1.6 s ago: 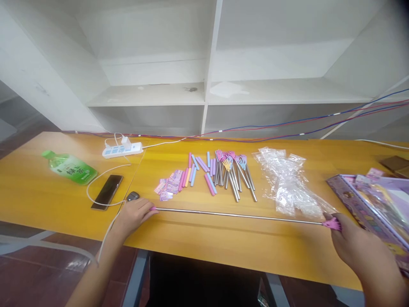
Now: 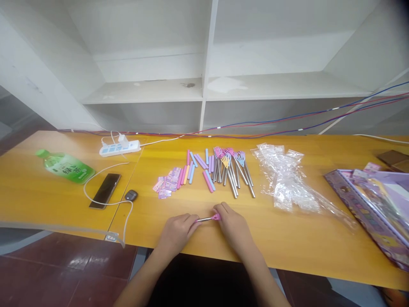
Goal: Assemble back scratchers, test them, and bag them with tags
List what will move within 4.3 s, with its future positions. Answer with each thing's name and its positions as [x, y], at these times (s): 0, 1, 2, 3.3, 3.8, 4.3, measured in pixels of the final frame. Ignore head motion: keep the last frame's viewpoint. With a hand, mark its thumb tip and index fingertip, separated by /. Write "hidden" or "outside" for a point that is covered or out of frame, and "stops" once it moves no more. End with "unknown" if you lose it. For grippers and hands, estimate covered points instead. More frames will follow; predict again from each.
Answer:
pink telescopic back scratcher: [202, 220] [249, 221] [245, 224] [208, 210] [192, 194] [190, 190]
left hand: [198, 223]/[197, 221] [165, 219]/[158, 221] [161, 219]/[155, 218] [202, 212]/[198, 217] [186, 197]/[186, 201] [183, 192]/[184, 194]

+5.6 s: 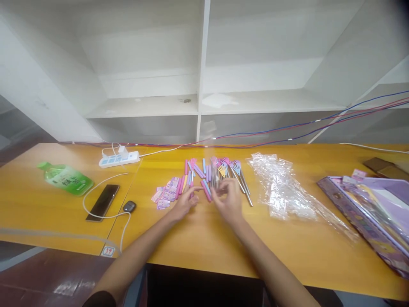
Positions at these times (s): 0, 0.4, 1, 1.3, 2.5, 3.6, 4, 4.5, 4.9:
pink telescopic back scratcher: [197, 189] [197, 181] [215, 183] [198, 196] [202, 196] [185, 194] [190, 192] [191, 187] [189, 188]
clear plastic bag: [211, 158] [174, 167] [157, 176] [149, 178] [177, 185] [175, 183] [183, 183] [188, 183] [187, 185]
left hand: [203, 198]/[204, 192] [196, 196]/[197, 201] [188, 187]/[187, 185] [178, 179]/[178, 180] [195, 194]/[191, 187] [180, 182]/[176, 180] [196, 195]/[192, 192] [195, 197]/[195, 198] [191, 190]/[193, 194]
right hand: [213, 189]/[219, 190] [208, 192]/[205, 187] [220, 188]/[213, 192] [202, 199]/[199, 201] [206, 197]/[201, 198] [198, 214]/[193, 205] [198, 209]/[197, 203] [197, 212]/[195, 201] [199, 207]/[194, 207]

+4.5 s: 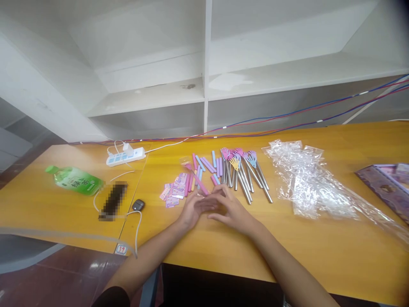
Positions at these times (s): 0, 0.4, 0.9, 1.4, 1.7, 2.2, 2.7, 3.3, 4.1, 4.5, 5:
pink telescopic back scratcher: [201, 185] [198, 185] [201, 180] [203, 180] [202, 182] [205, 185] [207, 188] [209, 186] [212, 185] [199, 206] [200, 216]
clear plastic bag: [197, 181] [195, 182] [199, 179] [200, 174] [199, 177] [203, 180] [204, 182] [206, 178] [209, 178] [197, 203] [198, 214]
pink paper tag: hidden hidden hidden hidden hidden hidden hidden hidden [164, 192] [200, 186] [210, 194]
left hand: [206, 196]/[206, 196] [201, 188]/[203, 191] [206, 193]/[210, 195] [212, 206]/[215, 197] [212, 209]/[216, 197] [213, 208]/[216, 202] [214, 212]/[217, 208] [213, 215]/[211, 204] [168, 191]/[166, 193] [201, 183]/[203, 187] [205, 192]/[210, 187]
right hand: [209, 212]/[206, 200] [210, 206]/[205, 206] [211, 200]/[211, 201] [209, 201]/[214, 205] [209, 203]/[214, 214] [210, 204]/[204, 216] [210, 207]/[209, 221] [207, 205]/[206, 212] [209, 200]/[215, 209] [207, 205]/[214, 216] [215, 193]/[215, 196]

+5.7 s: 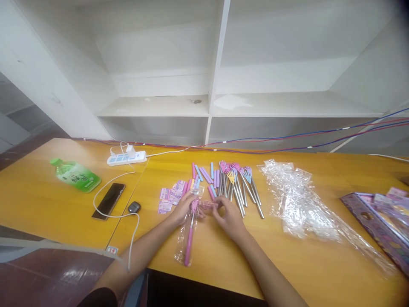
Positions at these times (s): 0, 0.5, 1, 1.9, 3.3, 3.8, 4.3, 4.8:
pink telescopic back scratcher: [191, 231] [191, 243] [191, 246] [191, 249] [192, 253] stops
clear plastic bag: [189, 228] [188, 239] [189, 242] [189, 243] [191, 247] stops
pink paper tag: [207, 207] [198, 207] [197, 212] [206, 203] [204, 202] [204, 204] [201, 210] [201, 209]
left hand: [199, 194]/[200, 195] [198, 193]/[204, 200] [200, 195]/[204, 200] [203, 197]/[206, 201] [199, 197]/[205, 200] [200, 198]/[207, 202] [201, 198]/[206, 201] [200, 195]/[206, 198]
right hand: [214, 205]/[213, 205] [205, 214]/[198, 214] [205, 218]/[202, 222] [214, 204]/[213, 203] [211, 203]/[212, 206] [212, 205]/[210, 206] [208, 210]/[201, 204] [210, 208]/[205, 202]

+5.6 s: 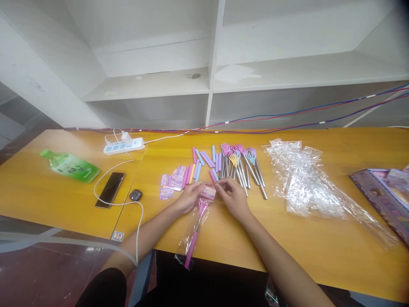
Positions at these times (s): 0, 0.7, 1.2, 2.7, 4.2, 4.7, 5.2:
pink telescopic back scratcher: [196, 232] [198, 227] [198, 225] [213, 232] [200, 185] [322, 201] [384, 199]
clear plastic bag: [194, 228] [196, 224] [196, 222] [211, 228] [199, 187] [317, 200] [380, 198]
pink paper tag: [208, 193] [207, 188] [206, 185] [208, 189] [180, 168] [297, 180] [365, 175]
left hand: [207, 186]/[212, 186] [208, 189]/[210, 190] [206, 186]/[208, 189] [209, 189]/[209, 193] [181, 168]/[182, 169] [199, 182]/[207, 188] [207, 194]/[213, 202]
right hand: [217, 184]/[216, 186] [213, 191]/[211, 192] [214, 192]/[209, 191] [214, 185]/[212, 184] [207, 188]/[208, 190] [330, 204]/[324, 199] unknown

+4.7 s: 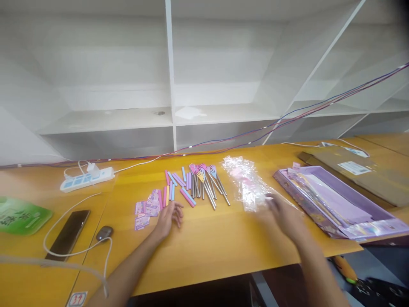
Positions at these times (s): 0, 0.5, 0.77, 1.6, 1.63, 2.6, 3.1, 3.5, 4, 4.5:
pink telescopic back scratcher: [263, 200] [292, 191] [307, 186] hidden hidden hidden hidden hidden hidden hidden
clear plastic bag: [261, 200] [291, 191] [305, 186] hidden hidden hidden hidden hidden hidden hidden
pink paper tag: [246, 187] [279, 177] [297, 172] hidden hidden hidden hidden hidden hidden hidden
yellow handle sleeve: [167, 195] [167, 195] [167, 195] [167, 195] [167, 195] [170, 198] [171, 200] [175, 201] [177, 196] [179, 196]
left hand: [175, 203]/[183, 208] [183, 213]/[190, 221] [187, 218]/[190, 228] [185, 217]/[188, 226] [185, 217]/[187, 226] [169, 207]/[173, 201] [167, 208]/[171, 199] [165, 201]/[171, 200] [168, 198]/[171, 197] [170, 198]/[173, 197]

